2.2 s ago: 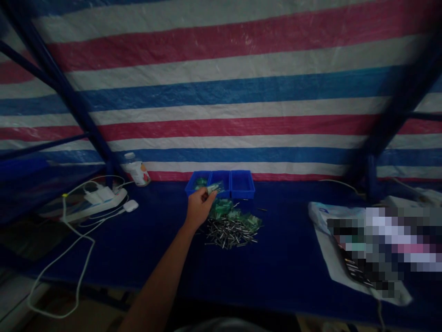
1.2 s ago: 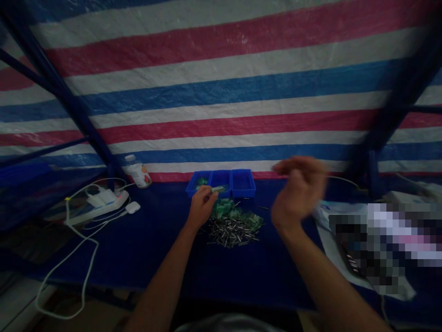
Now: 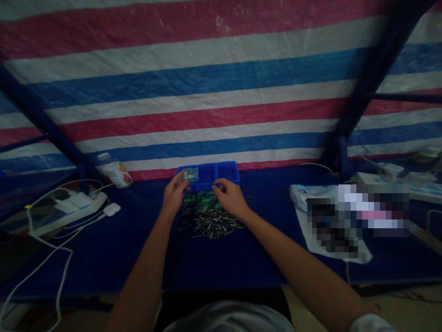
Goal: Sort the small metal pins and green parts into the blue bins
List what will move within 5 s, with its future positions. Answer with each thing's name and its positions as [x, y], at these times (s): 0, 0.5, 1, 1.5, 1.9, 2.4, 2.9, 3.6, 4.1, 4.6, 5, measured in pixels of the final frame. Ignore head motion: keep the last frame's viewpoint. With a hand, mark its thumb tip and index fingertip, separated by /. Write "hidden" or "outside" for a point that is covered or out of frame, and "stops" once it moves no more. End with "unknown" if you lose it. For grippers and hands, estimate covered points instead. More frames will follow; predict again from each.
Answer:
small clear bag of green parts: hidden [206, 199] [206, 199] [207, 188] [205, 183] [206, 184] [205, 183] [206, 182] [205, 183] [205, 182] [207, 186]
left hand: [187, 180]/[185, 172] [181, 181]/[180, 179] [184, 186]/[182, 183] [201, 186]/[202, 182] [207, 191]/[206, 194] [207, 188]/[203, 194] [205, 188]/[200, 194] [205, 188]/[200, 194] [204, 187]/[198, 194] [205, 188]/[201, 193] [207, 189]/[203, 195]
right hand: [213, 186]/[212, 184] [212, 202]/[214, 196] [215, 204]/[209, 199] [214, 185]/[210, 185] [210, 187]/[209, 189] [208, 190]/[216, 196] [209, 190]/[216, 194] [208, 189]/[214, 192] [211, 190]/[213, 190] [212, 189]/[213, 190] [214, 191]/[218, 193]

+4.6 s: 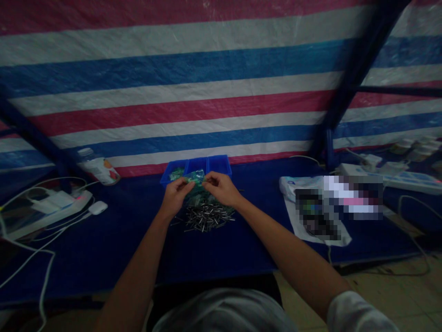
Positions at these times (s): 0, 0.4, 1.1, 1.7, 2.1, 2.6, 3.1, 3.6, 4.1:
small clear bag of green parts: [195, 177] [197, 181] [176, 173] stops
left hand: [195, 183]/[192, 189] [198, 184]/[194, 190] [167, 178]/[169, 170] [187, 196]/[198, 191] [191, 196]/[198, 192] [190, 194]/[197, 191] [191, 191]/[197, 189] [190, 192]/[197, 189] [196, 202]/[200, 192]
right hand: [203, 184]/[204, 185] [205, 186]/[209, 188] [196, 204]/[200, 196] [205, 203]/[197, 196] [199, 198]/[198, 198] [204, 199]/[197, 199] [200, 197]/[196, 198] stops

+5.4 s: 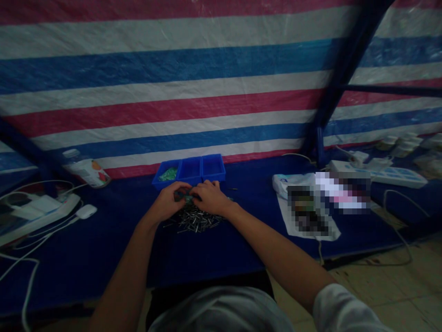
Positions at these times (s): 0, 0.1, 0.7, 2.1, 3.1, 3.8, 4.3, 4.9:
small clear bag of green parts: [186, 197] [187, 197] [185, 194] [184, 183] [184, 182] [185, 182] [185, 180] [189, 184]
left hand: [185, 198]/[191, 188] [185, 197]/[191, 187] [187, 191]/[184, 182] [189, 188]/[187, 187] [188, 185]/[186, 184] [189, 185]/[186, 185] [182, 178]/[179, 190] [179, 182]/[185, 178]
right hand: [195, 198]/[190, 196] [194, 199]/[190, 196] [186, 200]/[186, 191] [188, 187]/[192, 191] [188, 187]/[193, 191] [188, 188]/[195, 192] [189, 183]/[190, 183] [197, 172]/[191, 176]

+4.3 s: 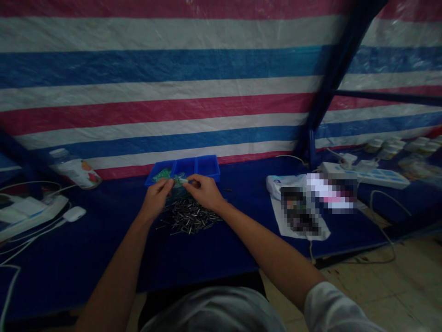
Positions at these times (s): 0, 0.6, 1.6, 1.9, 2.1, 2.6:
small clear bag of green parts: [179, 182] [183, 185] [163, 174] stops
left hand: [175, 179]/[173, 191] [172, 184]/[179, 179] [166, 184]/[157, 176] [168, 183]/[162, 177] [168, 183]/[162, 176] [176, 184]/[178, 180]
right hand: [182, 184]/[183, 184] [191, 173]/[185, 177] [185, 202]/[185, 195] [189, 199]/[186, 192] [190, 200]/[187, 191] [193, 195]/[188, 194]

